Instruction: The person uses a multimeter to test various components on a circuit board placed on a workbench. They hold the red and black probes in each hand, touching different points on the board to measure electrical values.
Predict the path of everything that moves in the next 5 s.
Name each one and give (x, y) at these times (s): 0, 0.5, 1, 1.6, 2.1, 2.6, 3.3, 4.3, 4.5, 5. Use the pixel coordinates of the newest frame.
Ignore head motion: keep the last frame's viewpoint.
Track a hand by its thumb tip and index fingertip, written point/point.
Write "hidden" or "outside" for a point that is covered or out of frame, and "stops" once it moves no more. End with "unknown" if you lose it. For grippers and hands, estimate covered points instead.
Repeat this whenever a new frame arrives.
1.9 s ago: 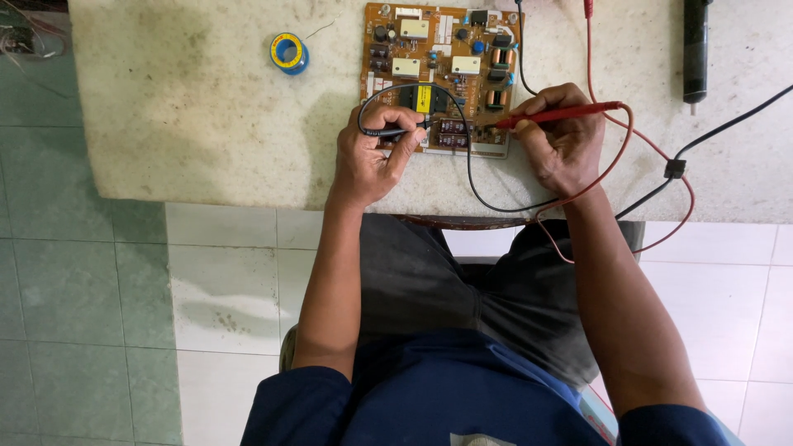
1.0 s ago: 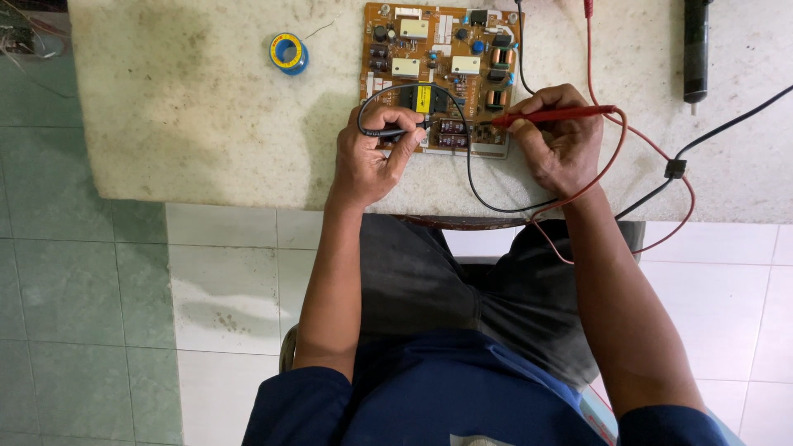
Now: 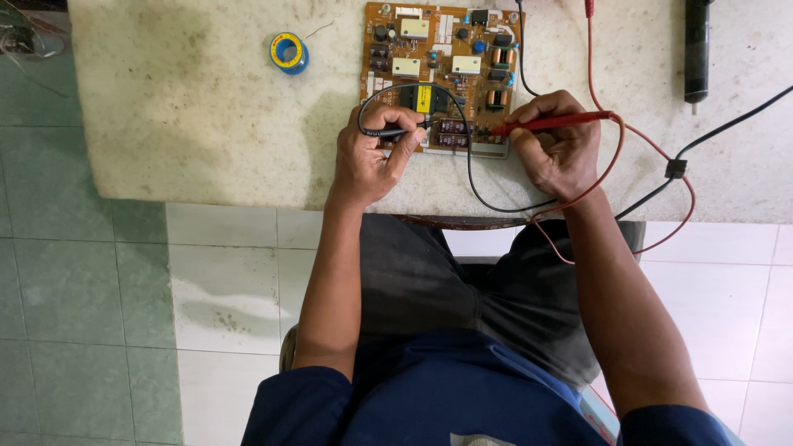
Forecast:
red multimeter probe: (551, 123) (554, 123) (553, 123) (562, 121) (560, 119) (567, 119) (562, 119) (640, 57) (634, 45) (639, 27)
black multimeter probe: (396, 130) (397, 131) (397, 130) (398, 130) (398, 131) (398, 130) (397, 130) (318, 53) (323, 43) (315, 38)
left hand: (420, 127)/(409, 130) (420, 127)/(409, 130) (421, 127)/(410, 130) (422, 128)/(410, 131) (422, 128)/(411, 131) (421, 127)/(410, 128) (420, 127)/(409, 130) (331, 58)/(329, 38) (333, 40)/(330, 18) (334, 40)/(327, 23)
right hand: (512, 125)/(521, 117) (517, 127)/(526, 120) (519, 129)/(527, 122) (526, 124)/(534, 118) (528, 124)/(535, 118) (531, 124)/(540, 118) (528, 124)/(535, 119) (614, 42)/(623, 37) (604, 40)/(614, 33) (599, 33)/(610, 28)

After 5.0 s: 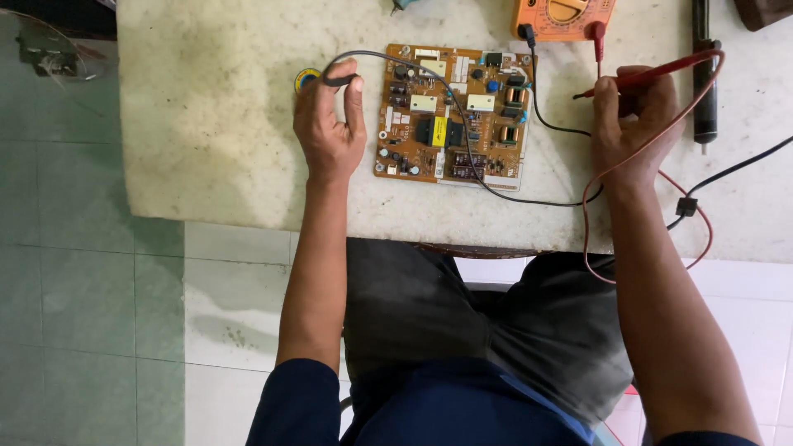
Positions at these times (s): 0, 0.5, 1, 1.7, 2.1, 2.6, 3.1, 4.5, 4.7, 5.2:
red multimeter probe: (647, 76) (647, 77) (647, 79) (645, 80) (646, 79) (646, 79) (647, 80) (655, 112) (602, 155) (576, 168)
black multimeter probe: (341, 81) (336, 72) (341, 74) (347, 73) (346, 72) (345, 72) (345, 72) (380, 203) (410, 205) (414, 196)
left hand: (358, 82)/(352, 67) (357, 79)/(349, 69) (351, 76)/(355, 77) (360, 81)/(358, 73) (360, 79)/(356, 73) (361, 80)/(356, 73) (360, 80)/(356, 73) (406, 189)/(404, 185) (431, 194)/(431, 190) (439, 185)/(437, 180)
right hand: (608, 80)/(618, 75) (610, 80)/(617, 79) (609, 80)/(615, 80) (609, 82)/(613, 81) (609, 81)/(615, 82) (608, 81)/(614, 81) (609, 82)/(614, 81) (625, 93)/(633, 93) (553, 138)/(570, 134) (532, 164)/(547, 159)

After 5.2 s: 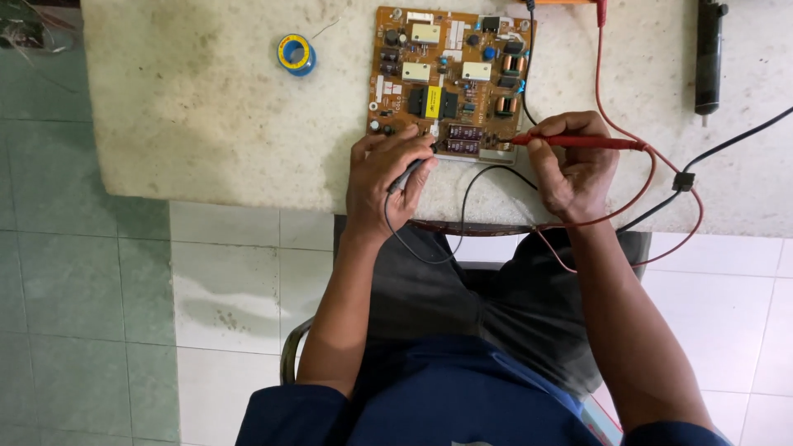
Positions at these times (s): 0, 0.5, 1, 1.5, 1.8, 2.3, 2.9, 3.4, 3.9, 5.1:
red multimeter probe: (575, 141) (574, 143) (569, 139) (569, 139) (568, 140) (569, 139) (568, 139) (567, 139) (719, 49) (700, 34)
black multimeter probe: (408, 171) (410, 167) (409, 167) (410, 166) (409, 167) (401, 167) (404, 166) (404, 168) (405, 157) (341, 32)
left hand: (434, 160)/(432, 155) (433, 157)/(434, 149) (431, 156)/(433, 149) (431, 155)/(433, 148) (431, 156)/(432, 149) (427, 161)/(421, 163) (428, 162)/(425, 162) (428, 163)/(424, 163) (420, 157)/(415, 150) (361, 20)/(358, 18)
right hand: (530, 138)/(546, 132) (531, 137)/(546, 133) (529, 132)/(544, 126) (532, 131)/(544, 127) (532, 132)/(545, 128) (532, 132)/(546, 128) (533, 132)/(546, 128) (533, 132)/(546, 129) (687, 37)/(701, 33) (667, 28)/(678, 22)

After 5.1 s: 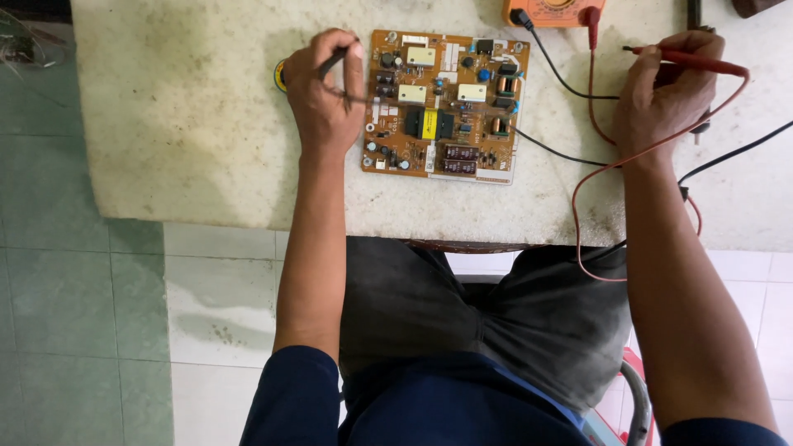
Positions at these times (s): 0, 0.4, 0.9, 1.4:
black multimeter probe: (335, 58) (348, 66) stops
left hand: (354, 47)/(352, 44) (364, 54)/(363, 54) stops

